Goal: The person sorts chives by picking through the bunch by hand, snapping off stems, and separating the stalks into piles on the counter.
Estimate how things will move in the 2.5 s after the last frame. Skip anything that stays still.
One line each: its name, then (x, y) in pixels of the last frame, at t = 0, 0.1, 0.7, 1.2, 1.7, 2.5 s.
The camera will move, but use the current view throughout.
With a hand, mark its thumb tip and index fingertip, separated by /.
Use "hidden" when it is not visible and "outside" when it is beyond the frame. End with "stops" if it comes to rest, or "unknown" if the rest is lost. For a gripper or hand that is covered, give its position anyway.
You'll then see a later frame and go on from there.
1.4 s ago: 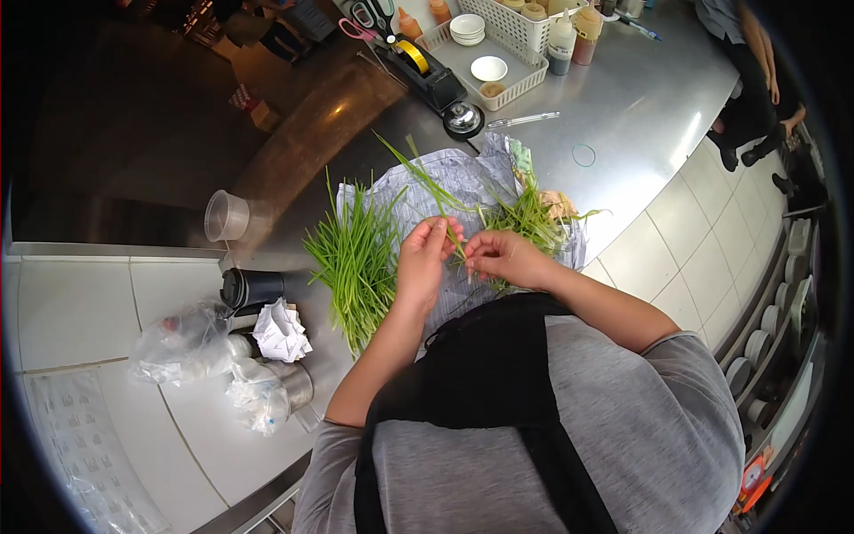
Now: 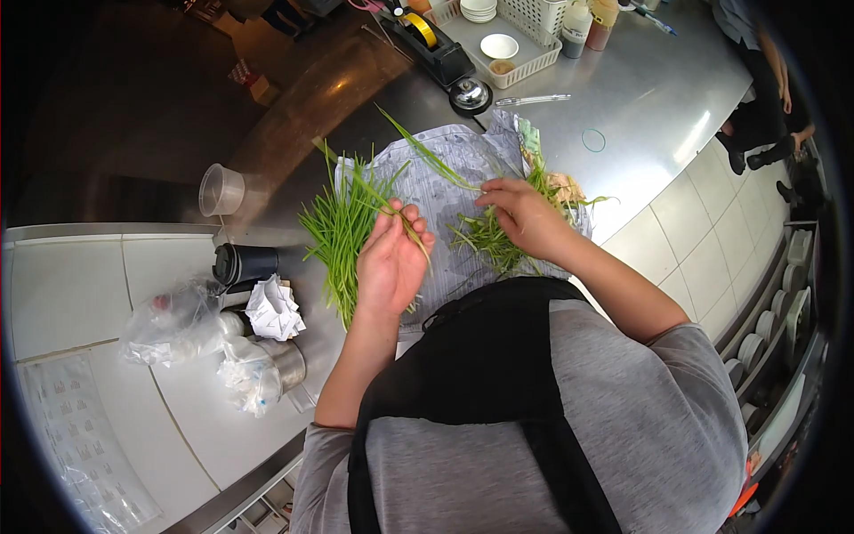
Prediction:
single green chive stalk: (380, 200) (377, 201) (369, 206) (362, 201) (392, 193) (405, 197)
left hand: (394, 216)/(400, 206) (400, 215)/(401, 205) (395, 216)/(392, 207) (384, 208)/(382, 198) (425, 214)/(426, 190) (420, 212)/(424, 187)
right hand: (489, 203)/(482, 195) (472, 222)/(468, 210) (446, 262)/(454, 268) (480, 201)/(484, 196) (458, 215)/(453, 224) (465, 233)/(463, 240)

